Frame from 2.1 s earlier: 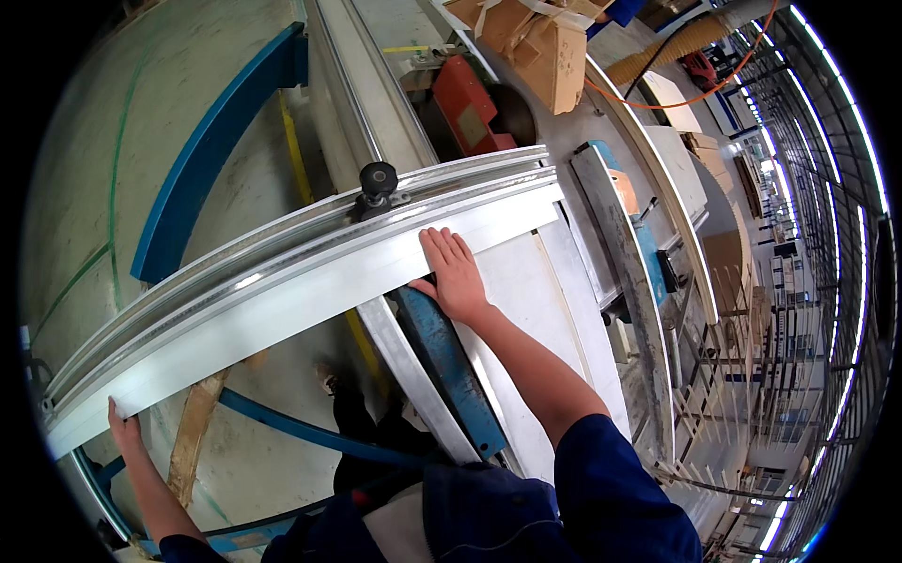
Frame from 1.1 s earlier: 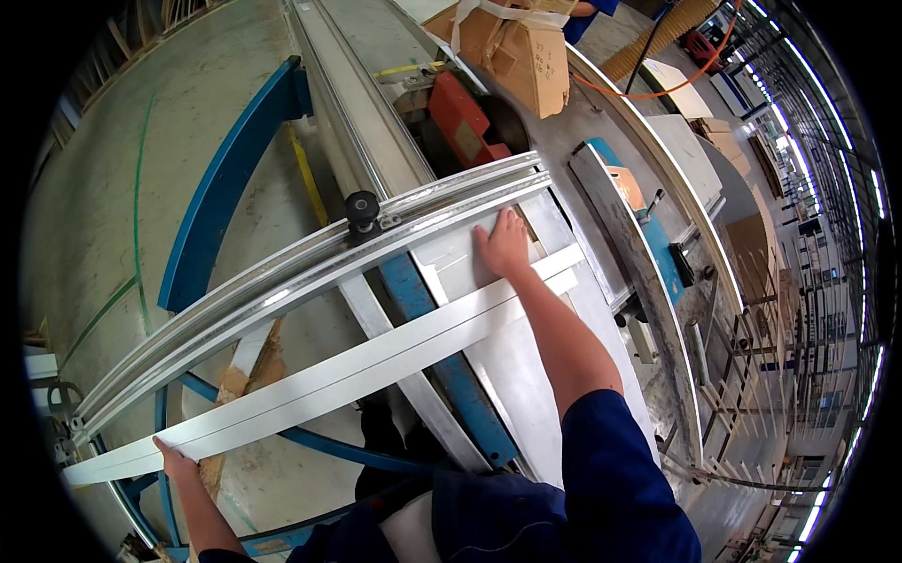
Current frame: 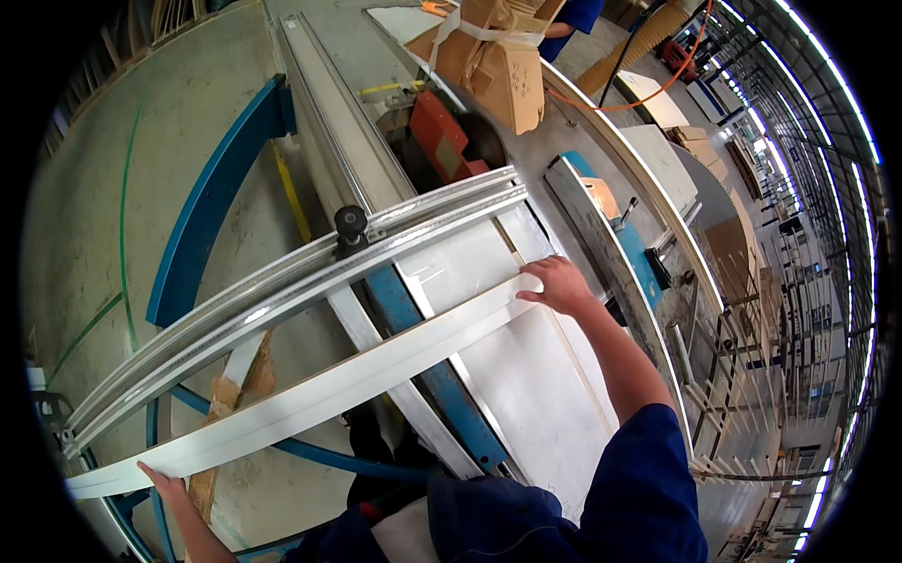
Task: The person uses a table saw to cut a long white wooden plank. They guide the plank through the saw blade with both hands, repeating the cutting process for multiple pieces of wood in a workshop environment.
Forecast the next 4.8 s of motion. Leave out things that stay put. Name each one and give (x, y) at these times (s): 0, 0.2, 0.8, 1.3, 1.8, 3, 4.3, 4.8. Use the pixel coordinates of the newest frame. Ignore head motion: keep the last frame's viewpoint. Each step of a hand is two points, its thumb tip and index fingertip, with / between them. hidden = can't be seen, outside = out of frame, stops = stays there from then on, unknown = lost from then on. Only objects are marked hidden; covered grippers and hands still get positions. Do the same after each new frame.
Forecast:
long white wooden plank: (321, 388) (316, 380) (312, 378) (290, 331) (284, 330) (276, 336) (283, 319) (274, 315)
long white wooden plank: (328, 407) (323, 399) (321, 397) (299, 349) (292, 351) (281, 358) (299, 337) (295, 348)
left hand: (137, 461)/(150, 449) (138, 464)/(148, 452) (136, 456)/(149, 444) (134, 426)/(142, 416) (136, 429)/(142, 419) (136, 422)/(144, 412) stops
right hand: (518, 294)/(523, 269) (490, 298)/(494, 279) (383, 307)/(387, 279) (402, 303)/(421, 260) (404, 297)/(422, 250) (413, 297)/(428, 247) (406, 304)/(423, 261) (405, 307)/(420, 260)

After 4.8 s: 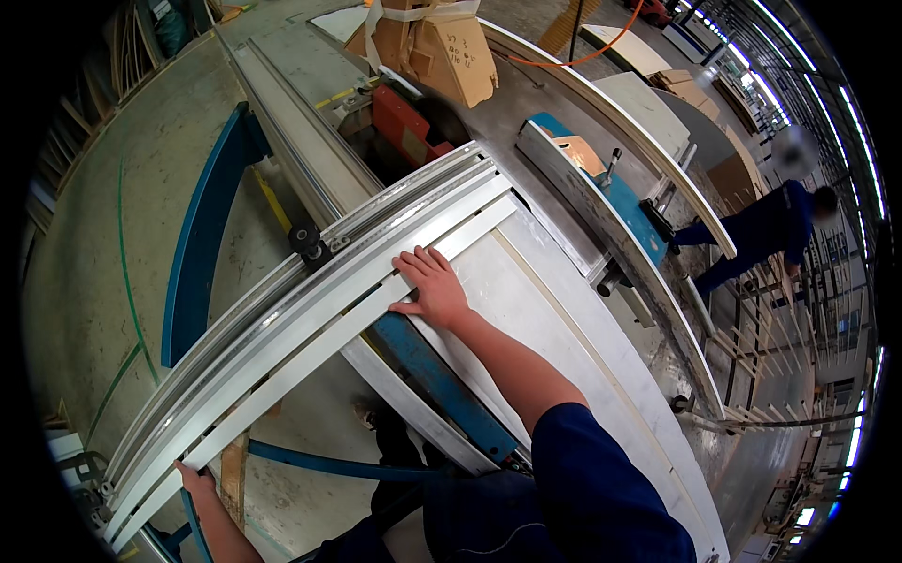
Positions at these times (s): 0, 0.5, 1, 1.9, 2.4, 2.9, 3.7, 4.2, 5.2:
long white wooden plank: (279, 338) (264, 360) (264, 360) (203, 345) hidden hidden hidden (191, 363) (260, 372)
long white wooden plank: (300, 366) (301, 381) (312, 466) (294, 466) stops
left hand: (172, 461)/(182, 452) (180, 468)/(188, 464) (193, 481)/(183, 499) (115, 531)/(108, 498) unknown
right hand: (390, 307)/(395, 258) (396, 316)/(397, 272) (446, 364)/(446, 330) (447, 261)/(473, 214) unknown

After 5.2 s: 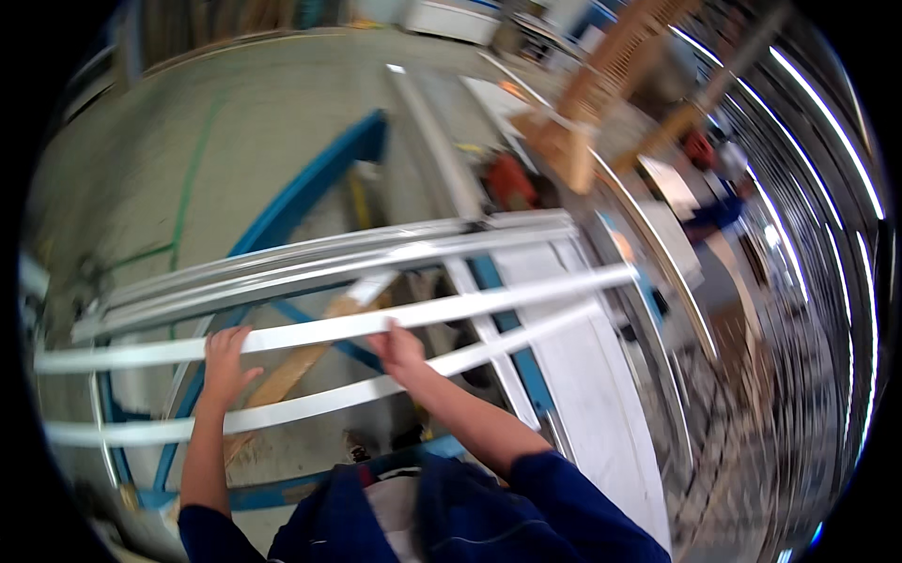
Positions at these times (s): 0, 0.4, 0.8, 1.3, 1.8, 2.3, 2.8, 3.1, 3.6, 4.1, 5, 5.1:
long white wooden plank: (331, 329) (330, 321) (335, 295) (332, 288) (332, 288) (332, 288) (357, 297) (380, 299) (380, 298) (363, 299) (362, 291) (363, 292)
long white wooden plank: (327, 401) (327, 401) (327, 401) (327, 401) (428, 356) (451, 314) (456, 286) (486, 277) (493, 274) (475, 282) stops
sliding saw table with aluminium crosscut fence: (472, 239) (472, 239) (472, 239) (472, 239) (488, 253) (482, 249) (482, 249) (469, 252) (446, 257) (416, 255) stops
left hand: (259, 375)/(248, 329) (244, 351)/(240, 327) (234, 330)/(231, 310) (313, 361)/(301, 339) (372, 390)/(372, 364) (347, 365)/(352, 330) (347, 330)/(346, 286) (434, 306)/(447, 271) (437, 304)/(446, 275) (415, 291)/(408, 297) (412, 281)/(405, 288) (413, 280)/(407, 288)
right hand: (392, 318)/(381, 320) (349, 338)/(343, 343) (407, 382)/(398, 379) (443, 394)/(438, 390) (501, 354)/(511, 337) (503, 306)/(513, 283) (506, 291)/(515, 263) (520, 288)/(527, 260) (520, 286)/(523, 261) (518, 286)/(522, 264) stops

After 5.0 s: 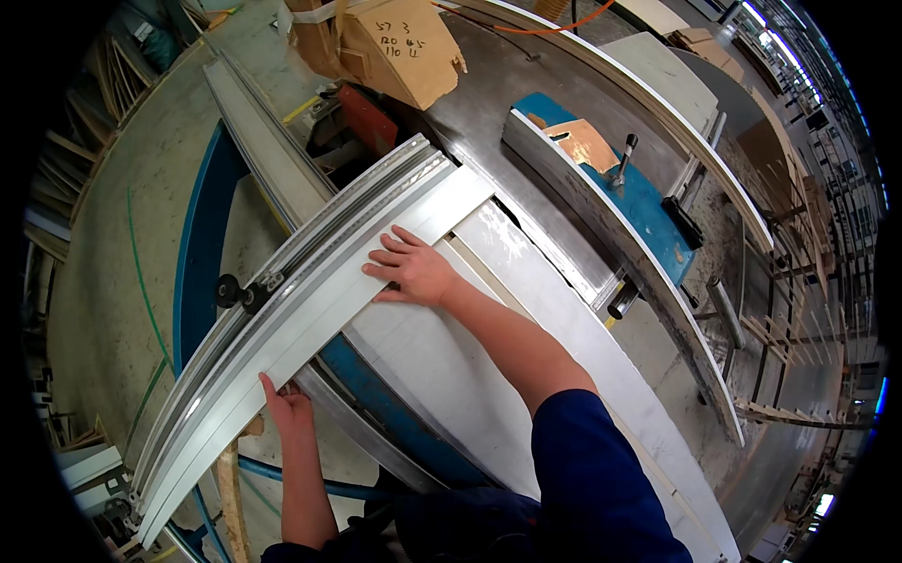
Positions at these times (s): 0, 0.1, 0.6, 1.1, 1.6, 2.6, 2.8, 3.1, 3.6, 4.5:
long white wooden plank: (282, 334) (283, 333) (284, 329) (291, 317) (291, 313) (295, 298) (293, 295) (291, 292) (286, 286) (293, 281)
long white wooden plank: (297, 348) (298, 346) (297, 339) (303, 325) (305, 320) (306, 301) (303, 298) (299, 295) (292, 292) (297, 287)
sliding saw table with aluminium crosscut fence: (269, 308) (269, 308) (269, 308) (268, 296) (269, 290) (268, 273) (267, 270) (265, 267) (261, 261) (257, 258)
left hand: (259, 371)/(271, 365) (259, 369)/(272, 363) (284, 370)/(280, 375) (296, 358)/(284, 324) (297, 352)/(286, 319) (294, 337)/(283, 304) (293, 334)/(282, 301) (290, 331)/(280, 298) (288, 328)/(277, 294) (284, 319)/(274, 290)
right hand: (381, 300)/(367, 268) (381, 298)/(368, 266) (375, 292)/(361, 250) (373, 287)/(358, 245) unknown

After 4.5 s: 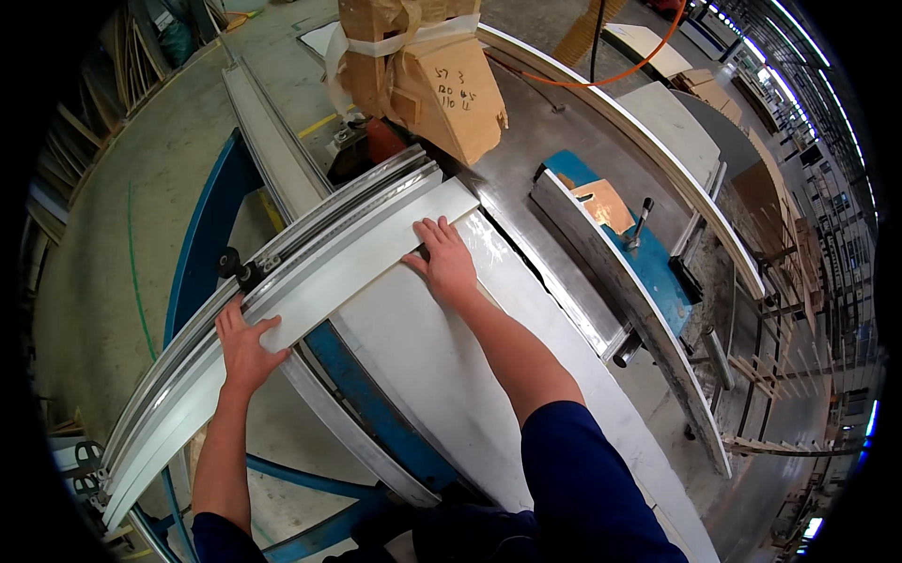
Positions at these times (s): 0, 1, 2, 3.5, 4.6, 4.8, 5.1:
long white wooden plank: (289, 303) (310, 348) (334, 327) (329, 339) (351, 302) (348, 290) (344, 271)
long white wooden plank: (302, 320) (323, 363) (335, 357) (343, 356) (364, 321) (359, 308) (353, 288)
sliding saw table with aluminium crosscut fence: (264, 289) (295, 335) (295, 335) (295, 335) (282, 323) (275, 312) (263, 292)
left hand: (287, 352)/(278, 322) (233, 442)/(220, 444) (233, 441)/(219, 435) (240, 414)/(253, 407) (346, 237)/(329, 236) (338, 226)/(323, 227) (329, 210)/(314, 211)
right hand: (405, 257)/(420, 223) (388, 342)/(383, 304) (389, 351)/(383, 317) (405, 337)/(389, 288) (389, 290)/(401, 276) (381, 279)/(393, 266) (371, 261)/(382, 249)

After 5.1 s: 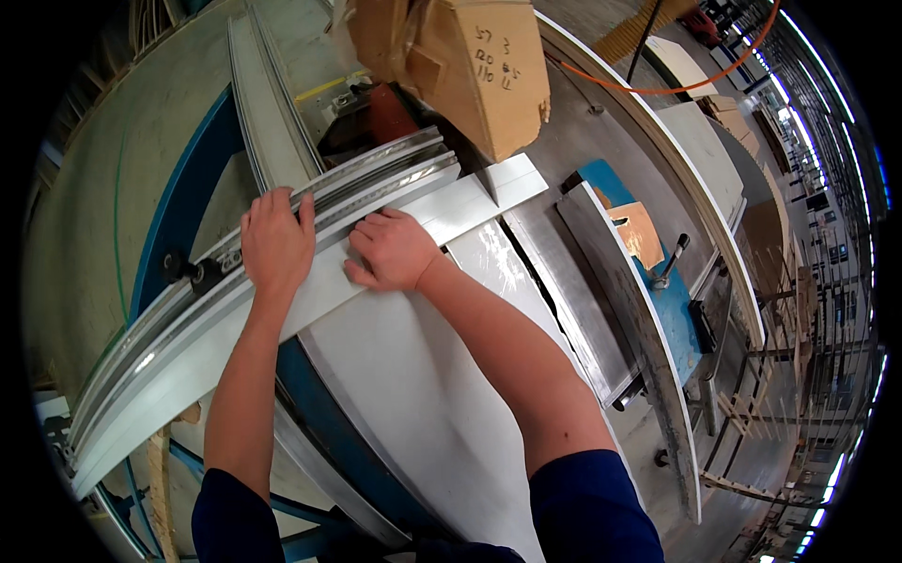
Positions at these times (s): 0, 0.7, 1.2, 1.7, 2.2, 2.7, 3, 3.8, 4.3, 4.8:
long white wooden plank: (318, 273) (326, 287) (280, 370) (280, 364) (294, 353) (303, 350) (303, 350) (304, 349) (341, 346) (336, 324)
long white wooden plank: (328, 294) (337, 310) (294, 391) (295, 384) (310, 374) (318, 371) (319, 372) (320, 370) (354, 368) (348, 346)
sliding saw table with aluminium crosscut fence: (221, 291) (229, 306) (250, 351) (253, 356) (250, 354) (250, 354) (250, 354) (250, 354) (251, 372) (241, 347)
left hand: (307, 196)/(290, 195) (315, 213)/(299, 204) (236, 434)/(246, 432) (200, 417)/(212, 406) (223, 401)/(241, 397) (231, 401)/(250, 391) (231, 404)/(255, 392) (230, 414)/(247, 406) (329, 283)/(302, 265) (323, 249)/(295, 242)
right hand: (353, 263)/(368, 250) (369, 274)/(376, 258) (396, 318)/(403, 306) (367, 342)/(380, 330) (383, 331)/(397, 317) (398, 319)/(412, 308) (400, 319)/(413, 308) (401, 319)/(417, 308) (398, 316)/(415, 308) (388, 293)/(403, 287)

